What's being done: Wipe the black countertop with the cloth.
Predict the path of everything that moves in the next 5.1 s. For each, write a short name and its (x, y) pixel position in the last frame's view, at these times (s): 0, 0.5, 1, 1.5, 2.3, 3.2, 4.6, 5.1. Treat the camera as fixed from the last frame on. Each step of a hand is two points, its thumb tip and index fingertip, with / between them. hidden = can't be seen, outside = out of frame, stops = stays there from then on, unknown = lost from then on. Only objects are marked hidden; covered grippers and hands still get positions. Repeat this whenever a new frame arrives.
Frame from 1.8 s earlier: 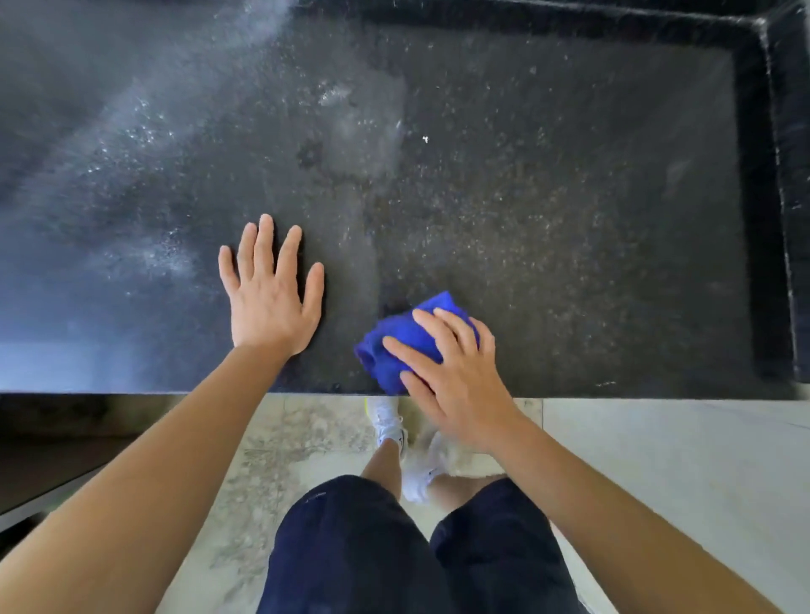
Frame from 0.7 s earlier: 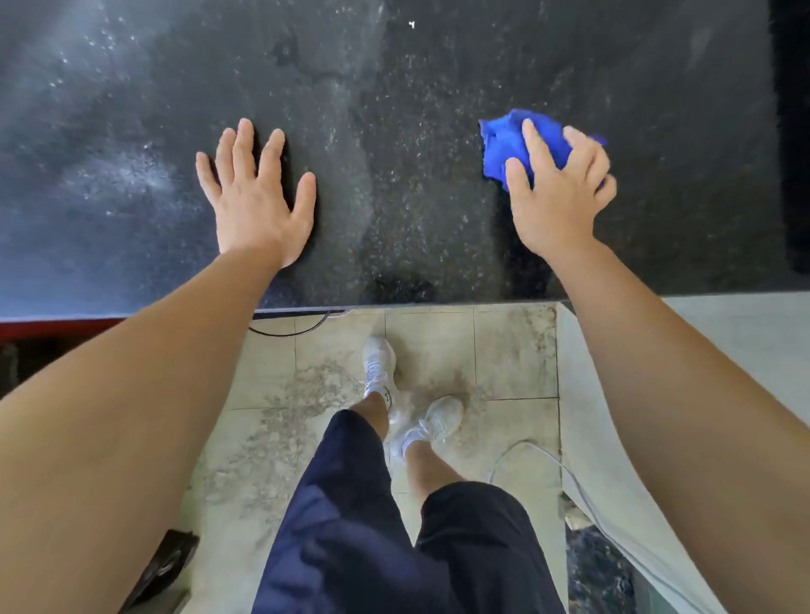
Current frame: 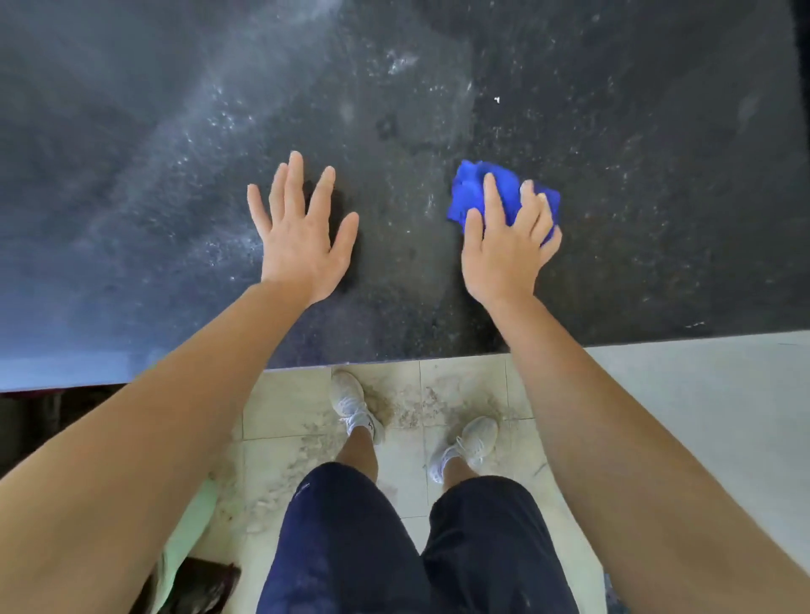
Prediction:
blue cloth: (502, 200) (477, 193) (460, 102) (474, 22) outside outside outside (418, 9)
left hand: (345, 213)/(319, 171) (345, 177)/(301, 130) (343, 177)/(300, 129) (345, 177)/(303, 130) (346, 179)/(302, 131) (280, 134)/(198, 74) (276, 131)/(196, 72) (247, 180)/(172, 133)
right hand: (475, 215)/(487, 183) (468, 213)/(475, 182) (443, 124)/(453, 89) (462, 35)/(472, 1) outside outside (422, 12)/outside (403, 29)/outside

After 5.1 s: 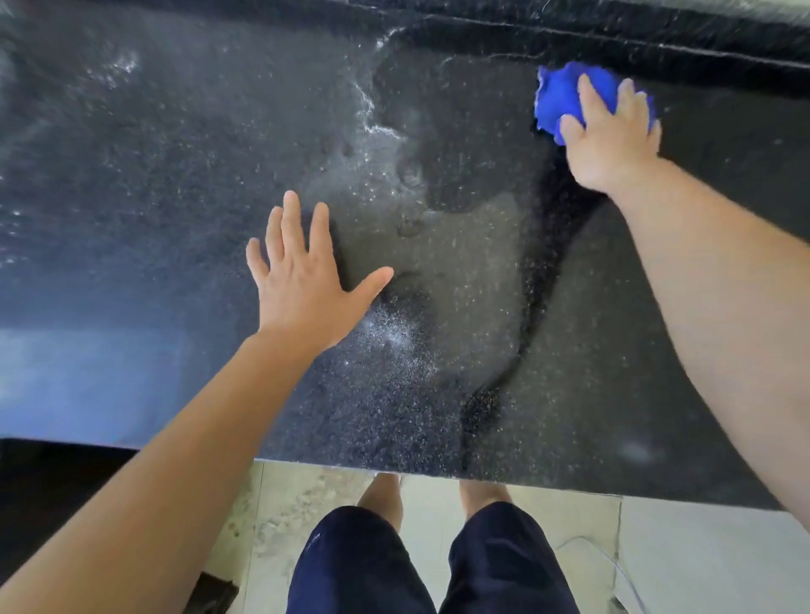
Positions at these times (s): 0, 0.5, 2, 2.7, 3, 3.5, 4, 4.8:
blue cloth: (590, 104) (415, 171) (593, 202) (520, 256) (468, 393) (465, 248) (483, 397) (388, 408)
left hand: (388, 268)/(315, 202) (385, 286)/(322, 221) (381, 393)/(325, 333) (382, 386)/(322, 332) (381, 386)/(323, 334) (380, 383)/(326, 331) (382, 389)/(325, 332) (249, 415)/(202, 353)
right hand: (571, 122)/(589, 84) (425, 201)/(404, 169) (575, 218)/(590, 180) (511, 274)/(510, 232) (468, 427)/(452, 387) (451, 274)/(450, 232) (481, 431)/(469, 387) (386, 439)/(381, 393)

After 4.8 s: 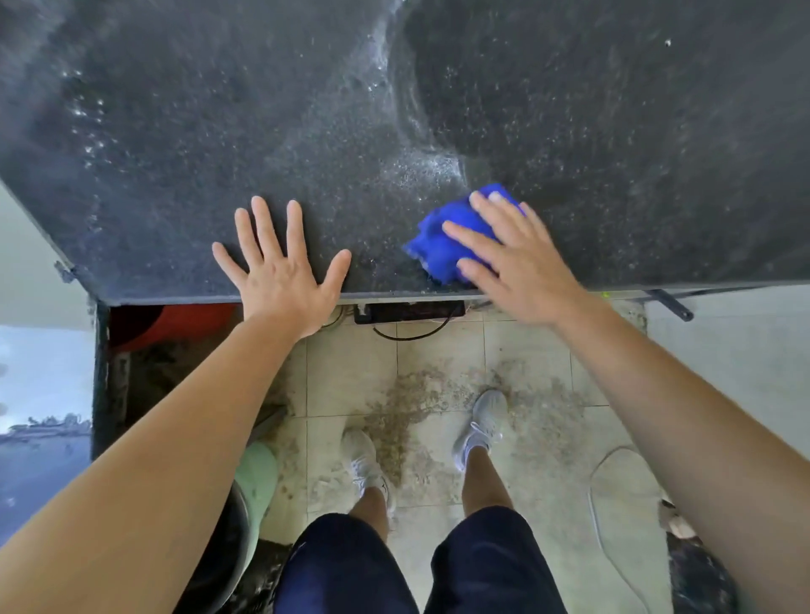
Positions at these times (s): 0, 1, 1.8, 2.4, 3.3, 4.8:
blue cloth: (463, 234) (504, 94) (397, 186) (372, 247) (320, 262) outside
left hand: (342, 251)/(289, 205) (336, 249)/(290, 203) (325, 244)/(290, 203) (255, 252)/(190, 207) (250, 249)/(195, 209) (293, 66)/(229, 28)
right hand: (467, 260)/(454, 226) (478, 112)/(493, 81) (388, 213)/(383, 177) (360, 276)/(360, 234) (325, 293)/(311, 258) outside

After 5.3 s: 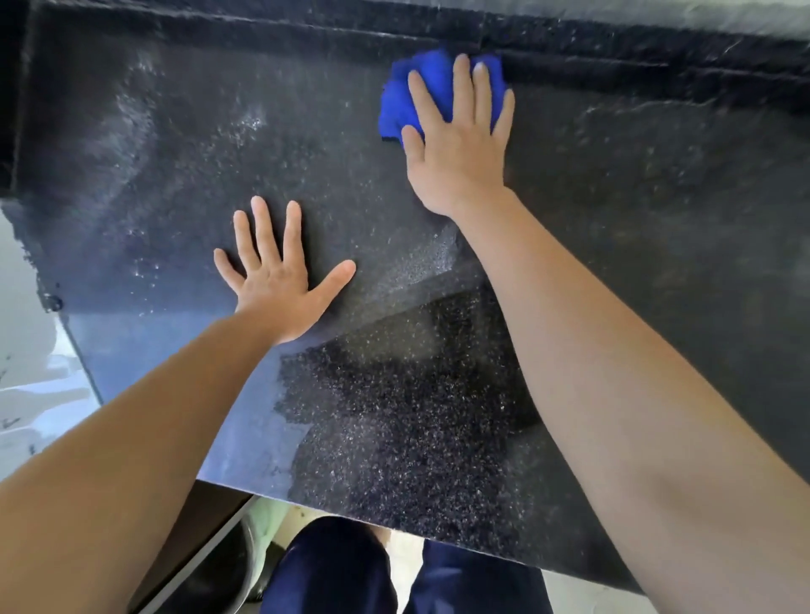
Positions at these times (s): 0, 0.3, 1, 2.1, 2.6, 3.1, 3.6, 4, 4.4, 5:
blue cloth: (440, 96) (563, 100) (449, 289) (375, 255) (410, 120) (390, 237) (296, 299) (433, 101) (239, 226) (164, 159)
left hand: (350, 263)/(292, 207) (350, 263)/(291, 208) (280, 386)/(264, 338) (241, 376)/(222, 336) (228, 390)/(210, 349) (230, 391)/(209, 349) (209, 401)/(181, 357) (209, 388)/(188, 346) stops
right hand: (414, 128)/(424, 78) (540, 132)/(555, 82) (446, 332)/(444, 282) (356, 294)/(365, 245) (384, 153)/(403, 104) (388, 274)/(383, 225) (291, 340)/(290, 295) (402, 123)/(439, 80) (242, 268)/(233, 226) (157, 198)/(155, 157)

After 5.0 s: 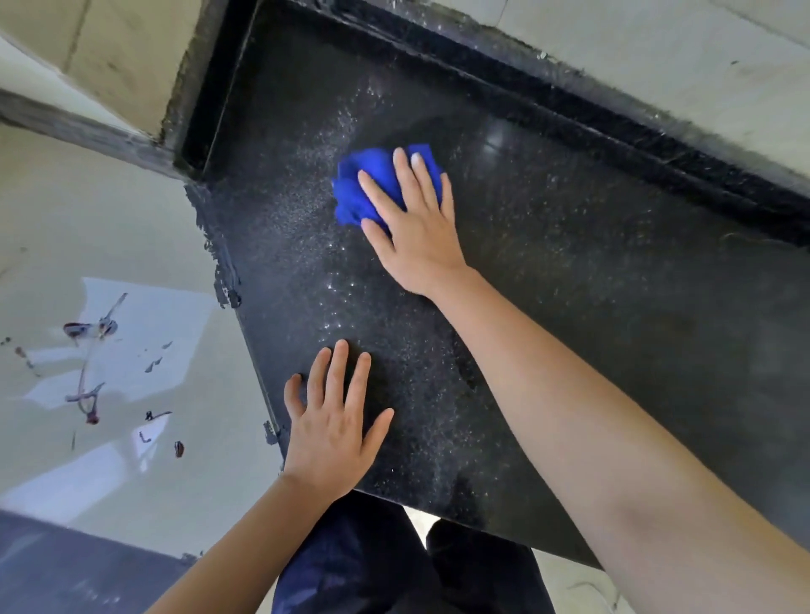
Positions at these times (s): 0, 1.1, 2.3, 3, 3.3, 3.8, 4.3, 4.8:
blue cloth: (386, 186) (339, 72) (616, 178) (345, 133) (313, 52) (244, 196) (432, 263) (521, 389)
left hand: (382, 407)/(356, 360) (351, 376)/(323, 327) (350, 378)/(322, 329) (328, 392)/(295, 331) (332, 391)/(300, 331) (331, 391)/(300, 332) (329, 387)/(299, 331) (405, 470)/(367, 404)
right hand: (372, 221)/(370, 179) (318, 101)/(331, 55) (599, 200)/(628, 174) (344, 158)/(342, 113) (301, 78)/(304, 33) (244, 237)/(226, 197) (428, 292)/(423, 250) (515, 417)/(515, 374)

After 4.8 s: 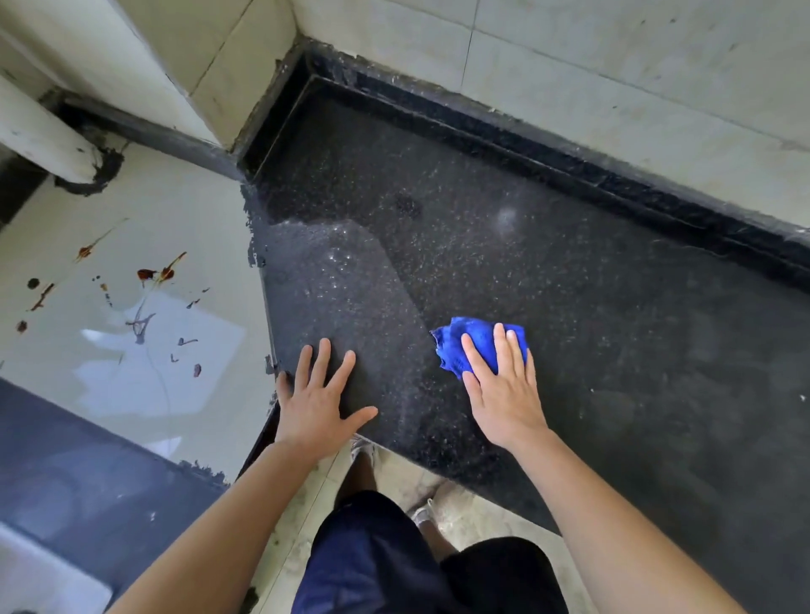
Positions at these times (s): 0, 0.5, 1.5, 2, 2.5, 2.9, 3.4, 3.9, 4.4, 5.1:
blue cloth: (478, 348) (434, 263) (408, 390) (384, 305) (416, 435) (334, 321) (395, 311) (361, 331) (339, 223) (294, 238)
left hand: (374, 404)/(349, 349) (373, 402)/(351, 348) (315, 400)/(294, 359) (315, 398)/(297, 357) (311, 399)/(298, 357) (278, 400)/(263, 360) (298, 380)/(281, 335) (296, 382)/(281, 336) (295, 379)/(280, 334) (281, 391)/(269, 342)
right hand: (472, 372)/(474, 337) (423, 283)/(428, 251) (407, 423)/(400, 389) (376, 328)/(372, 292) (425, 483)/(405, 433) (328, 348)/(320, 307) (395, 336)/(386, 306) (363, 360)/(352, 334) (334, 243)/(330, 215) (292, 258)/(280, 229)

